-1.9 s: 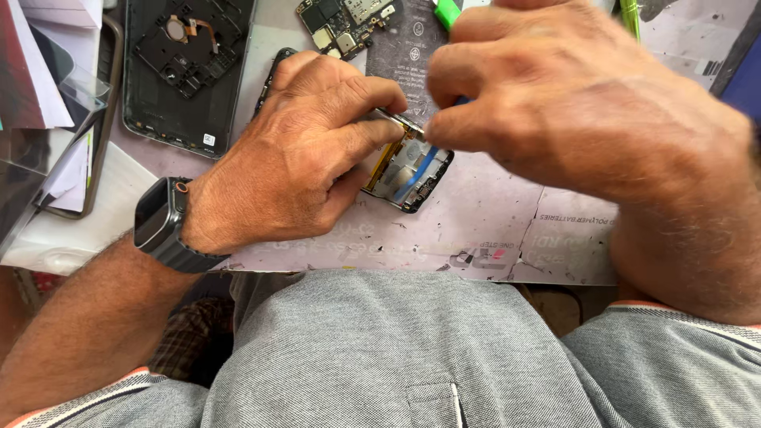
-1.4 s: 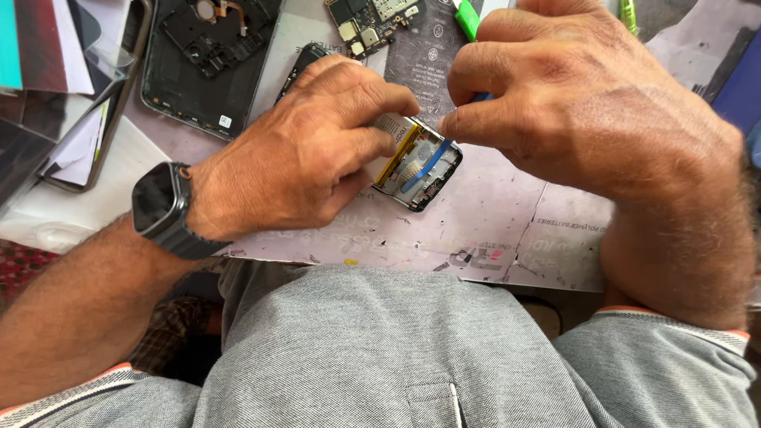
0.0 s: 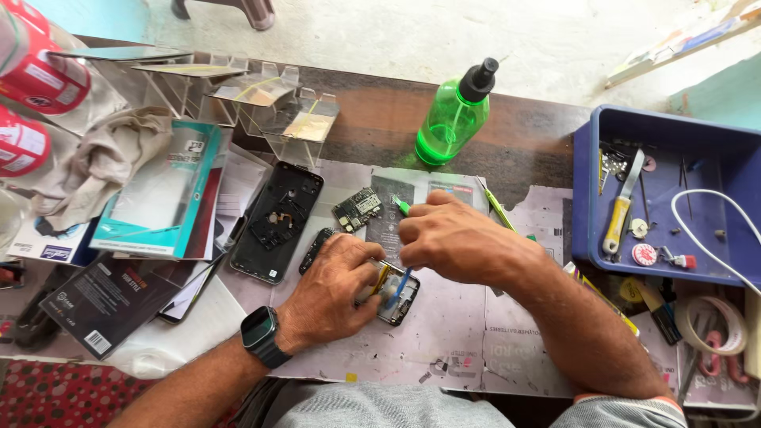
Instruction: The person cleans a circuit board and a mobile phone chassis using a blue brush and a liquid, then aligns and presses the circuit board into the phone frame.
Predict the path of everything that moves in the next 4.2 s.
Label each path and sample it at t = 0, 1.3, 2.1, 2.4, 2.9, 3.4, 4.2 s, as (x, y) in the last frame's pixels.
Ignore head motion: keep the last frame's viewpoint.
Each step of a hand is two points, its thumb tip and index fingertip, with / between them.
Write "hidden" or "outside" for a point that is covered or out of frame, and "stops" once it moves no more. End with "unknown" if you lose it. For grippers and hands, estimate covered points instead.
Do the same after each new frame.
blue toothbrush: (405, 277) (460, 286) (432, 293) (432, 290) (427, 293) (421, 288) (457, 291)
phone chassis with battery: (376, 276) (394, 271) (393, 263) (394, 264) (395, 266) (393, 266) (386, 264)
left hand: (377, 297)/(370, 286) (390, 296)/(387, 286) (386, 289)/(388, 274) (387, 293)/(389, 275) (385, 292)/(388, 279) (399, 294)/(389, 280) (395, 296)/(394, 290)
right hand: (410, 263)/(419, 269) (441, 293)/(441, 279) (412, 300)/(412, 286) (411, 300)/(412, 286) (414, 300)/(412, 286) (404, 295)/(412, 284) (476, 286)/(458, 280)

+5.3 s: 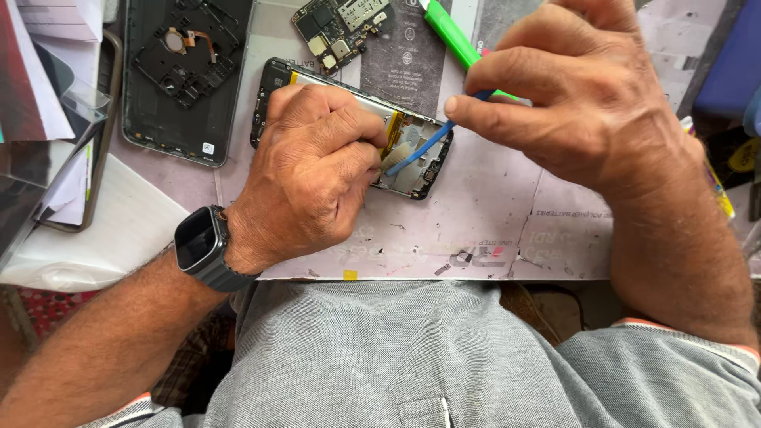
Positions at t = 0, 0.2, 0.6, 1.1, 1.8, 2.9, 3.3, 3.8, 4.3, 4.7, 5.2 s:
blue toothbrush: (447, 127) (475, 120) (471, 137) (462, 128) (477, 125) (509, 182) (528, 90) (409, 67) (436, 48) (437, 79) (487, 74)
phone chassis with battery: (366, 115) (364, 113) (367, 115) (353, 111) (367, 124) (408, 175) (382, 78) (305, 15) (339, 65) (339, 73) (371, 99)
left hand: (370, 163)/(372, 167) (370, 165)/(373, 164) (372, 175)/(377, 163) (371, 174)/(382, 164) (363, 162)/(406, 111) (419, 215)/(459, 180) (395, 156)/(440, 95) (341, 74)/outside (331, 91)/outside (339, 104)/outside (359, 118)/(398, 33)
right hand: (477, 112)/(454, 114) (508, 103)/(496, 106) (529, 134)/(500, 132) (508, 130)/(485, 121) (505, 117)/(502, 115) (446, 182)/(456, 162) (514, 129)/(502, 68) (446, 100)/(439, 62) (460, 71)/(465, 40) (459, 85)/(452, 74) (456, 86)/(446, 88)

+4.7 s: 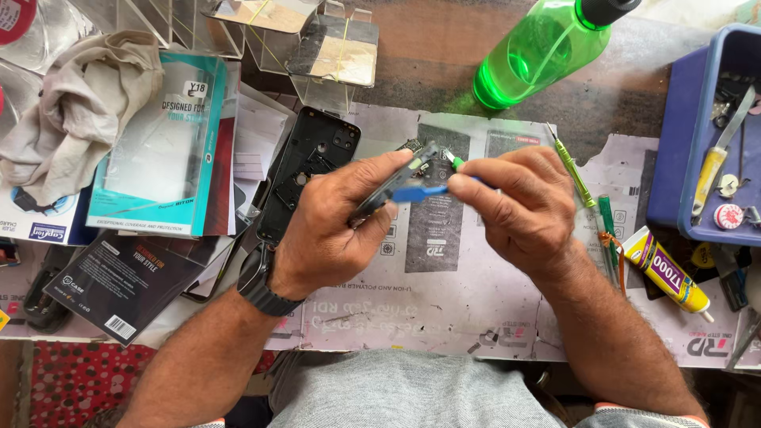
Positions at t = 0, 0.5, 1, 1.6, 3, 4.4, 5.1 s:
blue toothbrush: (444, 188) (470, 184) (484, 173) (491, 173) (500, 168) (484, 181) (483, 168)
phone chassis with battery: (390, 187) (407, 199) (407, 199) (409, 211) (409, 213) (403, 206) (403, 233)
left hand: (389, 204)/(405, 151) (400, 211)/(421, 167) (402, 213)/(420, 167) (404, 212)/(422, 171) (405, 213)/(425, 175) (402, 222)/(418, 178) (410, 241)/(433, 215)
right hand: (458, 191)/(450, 184) (455, 191)/(448, 191) (468, 186)/(459, 180) (508, 163)/(497, 166) (488, 177)/(480, 181) (474, 195)/(460, 193) (463, 178)/(453, 170)

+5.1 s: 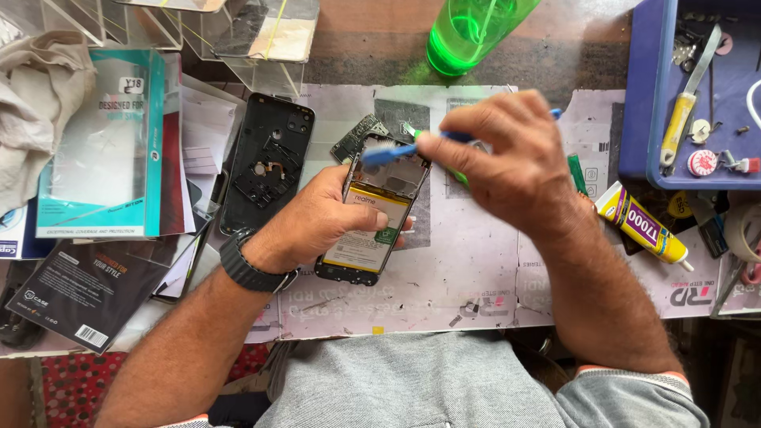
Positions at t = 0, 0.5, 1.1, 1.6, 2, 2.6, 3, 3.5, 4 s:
blue toothbrush: (447, 138) (448, 141) (469, 141) (430, 175) (438, 184) (423, 177) (435, 177) (446, 194) (431, 186)
phone chassis with battery: (375, 214) (371, 214) (372, 214) (384, 219) (389, 212) (384, 221) (387, 207) (389, 205) (389, 212)
left hand: (382, 222)/(405, 193) (378, 225)/(405, 191) (377, 228)/(397, 206) (401, 227)/(382, 184) (388, 243)/(390, 184) (384, 252)/(376, 193) (388, 242)/(377, 185) stops
right hand: (428, 150)/(415, 143) (439, 150)/(420, 145) (463, 151)/(445, 150) (466, 166)/(440, 168) (468, 197)/(449, 186) (446, 180)/(433, 174) (454, 184)/(448, 176) (470, 200)/(462, 198) (450, 191)/(444, 186)

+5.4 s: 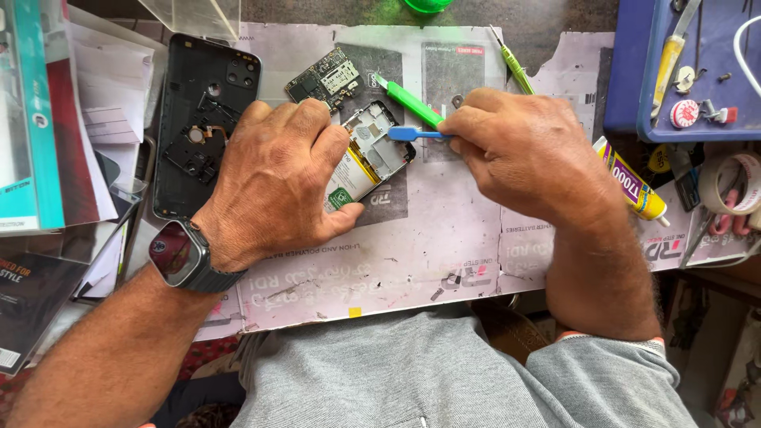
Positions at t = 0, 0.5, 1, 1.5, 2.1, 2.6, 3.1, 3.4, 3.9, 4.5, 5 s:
blue toothbrush: (438, 134) (440, 132) (447, 138) (447, 141) (445, 138) (447, 136) (446, 131) (437, 137) (454, 142) (427, 121) (417, 119)
right hand: (453, 140)/(449, 133) (457, 140)/(454, 131) (467, 140)/(458, 134) (468, 147)/(461, 136) (463, 145)/(458, 134) (463, 143)/(460, 133) (467, 138)/(459, 128) (456, 145)/(452, 134) (477, 145)/(468, 137) (439, 135)/(443, 126) (429, 128)/(431, 122)

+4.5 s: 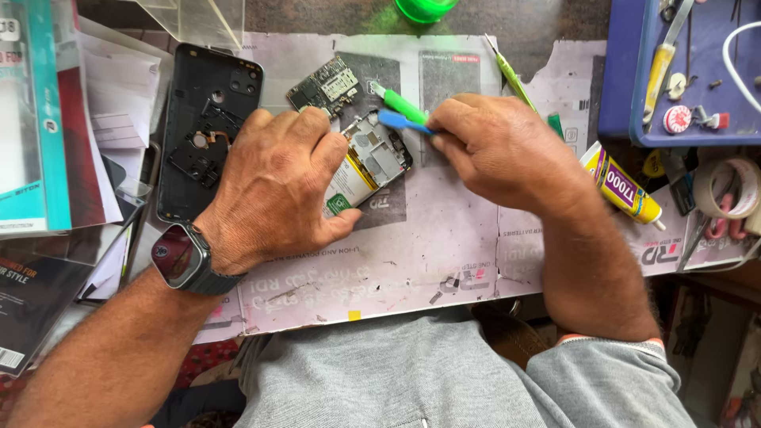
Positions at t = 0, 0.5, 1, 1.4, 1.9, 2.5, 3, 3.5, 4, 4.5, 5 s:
blue toothbrush: (424, 128) (410, 126) (414, 116) (406, 120) (417, 134) (442, 178) (481, 146) (472, 184) (474, 197) (475, 210) hidden
phone chassis with battery: (347, 177) (343, 179) (344, 179) (344, 179) (345, 178) (333, 193) (333, 193) (351, 170) (342, 166) (283, 234) (283, 234)
small circuit board: (323, 88) (323, 88) (323, 88) (323, 88) (323, 88) outside outside outside outside (398, 31) (353, 132)
left hand: (354, 216)/(338, 143) (353, 215)/(336, 149) (354, 216)/(337, 148) (350, 214)/(332, 149) (352, 215)/(340, 135) (350, 46)/(326, 14) (335, 14)/(321, 6) (363, 174)/(330, 141) (333, 160)/(324, 128) (252, 38)/(259, 22) (335, 106)/(341, 100)
right hand: (436, 141)/(440, 133) (426, 134)/(428, 129) (430, 120)/(434, 121) (423, 125)/(430, 121) (437, 136)/(439, 133) (438, 139)/(445, 129) (474, 116)/(480, 114) (454, 104)/(487, 107) outside (393, 14)/outside (374, 117)/(369, 104)

